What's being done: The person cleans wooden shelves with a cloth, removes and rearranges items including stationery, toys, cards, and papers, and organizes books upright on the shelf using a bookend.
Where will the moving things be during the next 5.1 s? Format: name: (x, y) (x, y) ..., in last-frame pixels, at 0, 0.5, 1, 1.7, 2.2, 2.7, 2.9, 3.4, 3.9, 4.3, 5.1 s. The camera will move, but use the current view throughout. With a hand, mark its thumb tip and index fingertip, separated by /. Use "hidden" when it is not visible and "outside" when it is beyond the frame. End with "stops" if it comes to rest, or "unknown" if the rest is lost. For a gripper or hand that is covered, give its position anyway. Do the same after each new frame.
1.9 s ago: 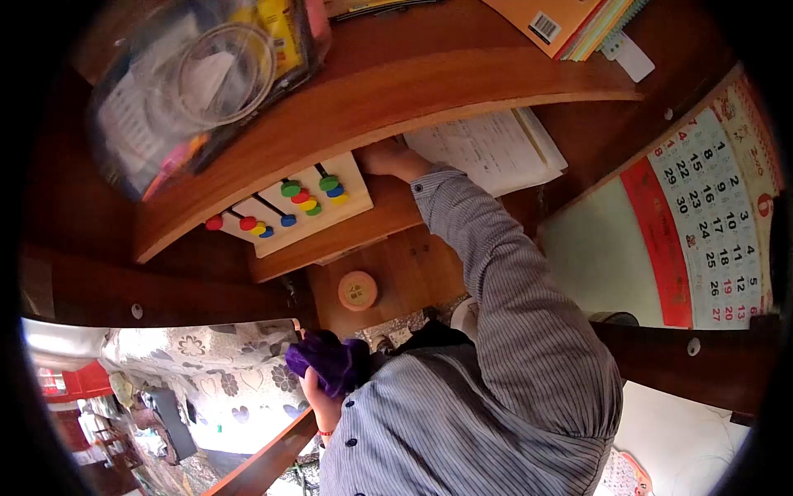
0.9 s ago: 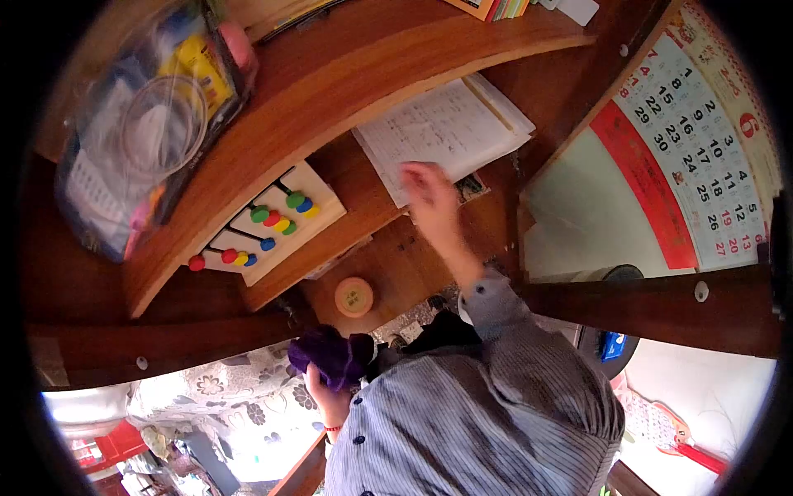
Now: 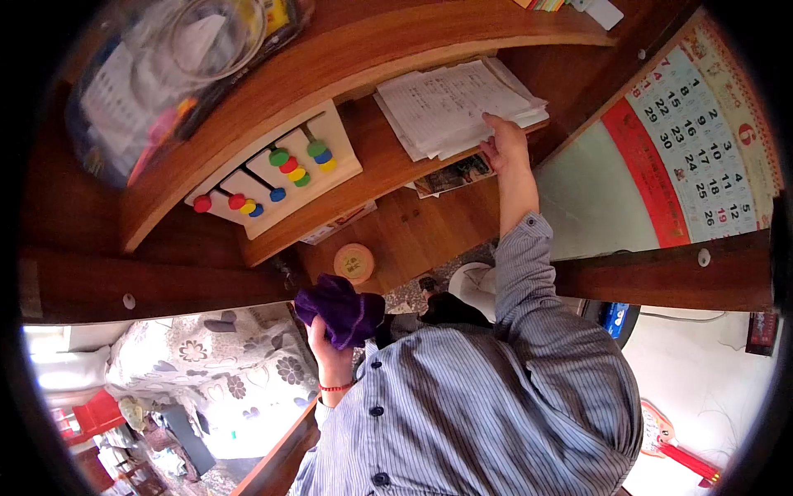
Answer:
purple cloth: (341, 311) (339, 317) (345, 304) (354, 258) (435, 277) (439, 283) (440, 279) (487, 219) (400, 125) (458, 101) (427, 148)
stack of handwritten papers: (456, 108) (457, 105) (463, 117) (518, 306) (525, 420) (525, 411) (531, 409) hidden hidden hidden hidden
left hand: (323, 314)/(330, 297) (316, 318)/(323, 298) (319, 303)/(331, 283) (316, 246)/(340, 224) (426, 261)/(438, 236) (414, 267)/(429, 256) (431, 273)/(439, 253) (455, 269)/(451, 211) (347, 226)/(327, 199) (348, 225)/(329, 197) (352, 232)/(331, 197)
right hand: (483, 114)/(496, 123) (499, 100)/(497, 105) (477, 127)/(503, 119) (520, 354)/(536, 324) (508, 443)/(534, 435) (527, 433)/(534, 435) (520, 393)/(521, 387) (521, 221)/(499, 190) (378, 135)/(372, 112) (444, 82)/(443, 67) (427, 166)/(431, 140)

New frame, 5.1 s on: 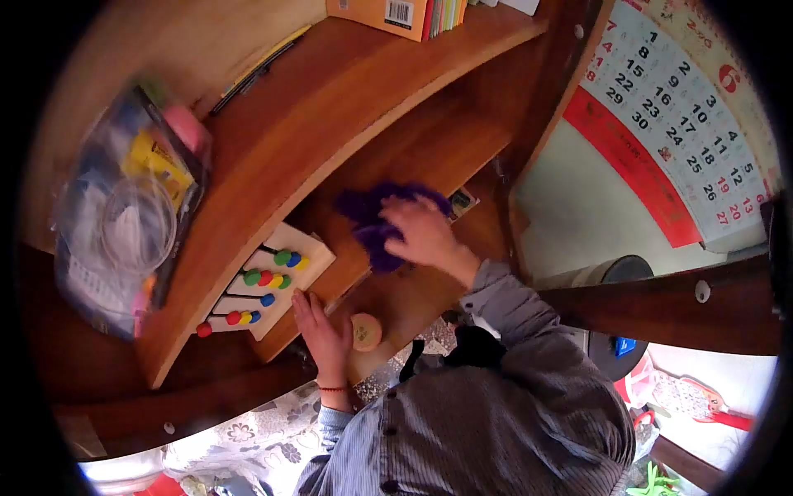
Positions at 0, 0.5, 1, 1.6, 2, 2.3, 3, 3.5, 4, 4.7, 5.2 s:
purple cloth: (387, 219) (448, 146) (406, 157) (458, 128) (370, 225) (457, 124) (430, 158) (396, 197) (456, 132) (390, 249) (446, 304)
right hand: (392, 238)/(388, 210) (428, 161)/(444, 137) (381, 161)/(380, 129) (426, 130)/(445, 109) (367, 246)/(365, 211) (435, 128)/(450, 110) (424, 175)/(429, 149) (385, 225)/(390, 190) (436, 132)/(454, 114) (392, 279)/(389, 248) (442, 293)/(439, 292)

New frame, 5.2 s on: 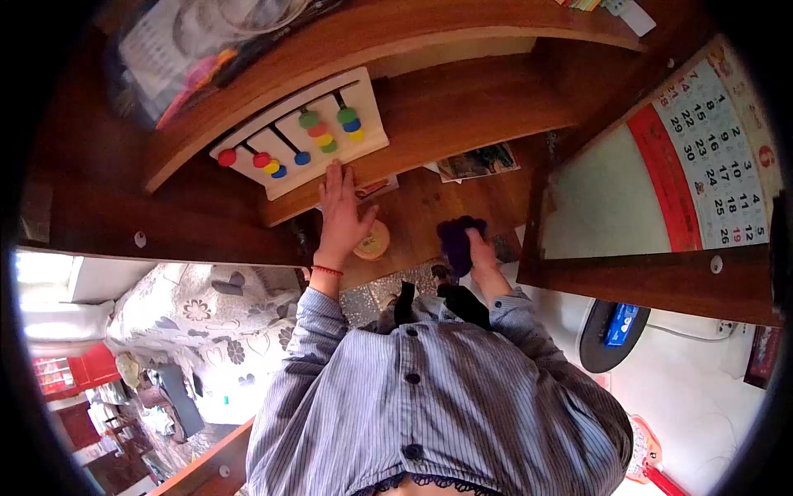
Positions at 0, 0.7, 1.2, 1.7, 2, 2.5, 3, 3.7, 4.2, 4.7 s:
purple cloth: (460, 243) (414, 219) stops
yellow pencil: outside outside outside outside (461, 4) (543, 137) (452, 244) (422, 177) stops
black pen: outside outside outside outside (447, 4) (528, 106) hidden hidden hidden hidden
left hand: (372, 207)/(348, 168) (323, 147)/(316, 104) (264, 76)/(257, 36) (270, 73)/(263, 40) (270, 75)/(265, 41) (279, 72)/(269, 38) (311, 70)/(299, 34) (325, 73)/(314, 37) (302, 72)/(292, 43) (309, 65)/(289, 33)
right hand: (467, 225)/(462, 224) outside outside outside outside (532, 122)/(521, 111) (448, 226)/(446, 224) (419, 221)/(415, 205) (486, 371)/(486, 368) (468, 374)/(465, 373)

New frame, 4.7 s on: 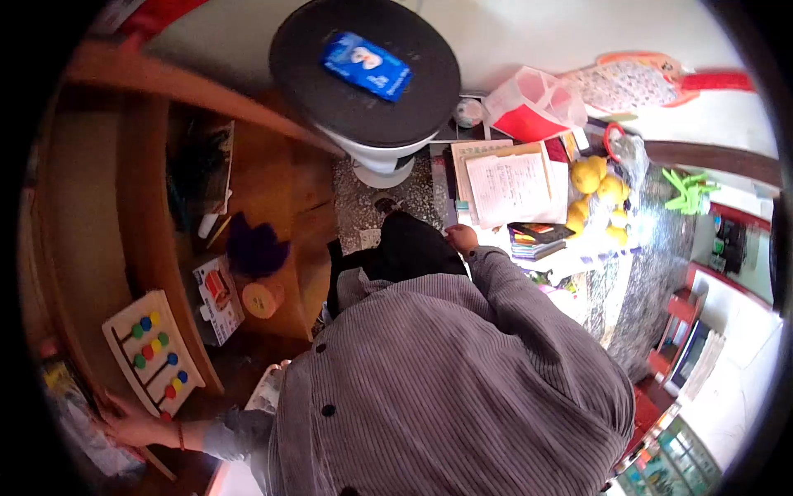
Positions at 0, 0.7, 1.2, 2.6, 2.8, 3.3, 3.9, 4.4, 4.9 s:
black pen: hidden hidden (551, 272) (504, 245) (504, 245) (504, 245) hidden hidden hidden
left hand: (102, 390)/(91, 396) (98, 384)/(88, 392) (97, 385)/(88, 394) (108, 388)/(94, 403) (280, 293)/(267, 279) (524, 237)/(535, 215) (535, 243)/(536, 232) (531, 245)/(532, 231) (532, 246)/(532, 220)
right hand: (444, 232)/(443, 233) (438, 271)/(440, 272) (546, 266)/(546, 274) (524, 268)/(553, 283) (527, 252)/(553, 270) (531, 246)/(560, 261) (540, 254)/(563, 262) (536, 250)/(563, 247) (550, 231)/(565, 225)

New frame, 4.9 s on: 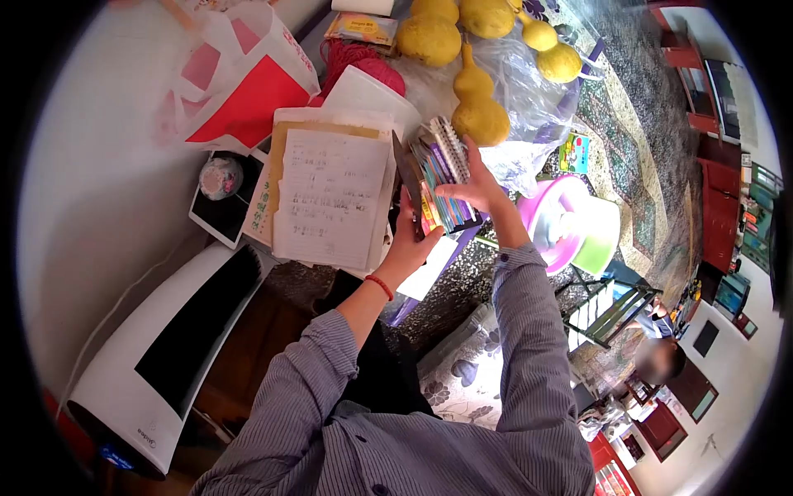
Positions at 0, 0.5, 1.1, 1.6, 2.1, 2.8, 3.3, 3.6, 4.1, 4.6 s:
bunch of small books and notebooks: (444, 180) (452, 194) (513, 238) hidden hidden hidden hidden hidden hidden hidden
black metal bookend: (408, 184) (412, 193) (437, 361) hidden hidden hidden hidden hidden hidden hidden
left hand: (437, 229)/(409, 189) (420, 252)/(415, 202) (416, 426)/(419, 369) unknown
right hand: (439, 190)/(464, 137) (452, 199)/(466, 167) (492, 339)/(523, 261) outside unknown

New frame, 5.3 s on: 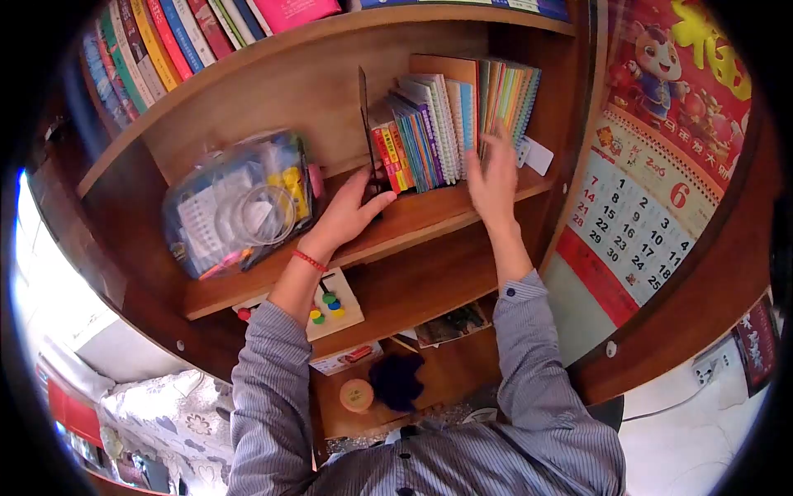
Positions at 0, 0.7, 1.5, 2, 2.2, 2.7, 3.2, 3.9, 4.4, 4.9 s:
black metal bookend: (368, 130) (368, 129) (370, 134) (373, 132) (373, 131) (371, 129) (372, 128) (351, 133) stops
left hand: (392, 198)/(380, 165) (383, 203)/(379, 180) (384, 204)/(379, 185) (384, 203)/(379, 186) (385, 203)/(378, 186) (376, 194)/(368, 177) (384, 204)/(377, 184) (378, 198)/(381, 171) (381, 196)/(371, 159) (379, 195)/(372, 163)
right hand: (464, 158)/(488, 130) (456, 131)/(511, 109) (411, 167)/(407, 145) (394, 171)/(410, 160) (390, 163)/(408, 154) (387, 170)/(412, 159) (392, 161)/(415, 152) (387, 175)/(414, 161) (390, 173)/(416, 162) (393, 182)/(415, 168)

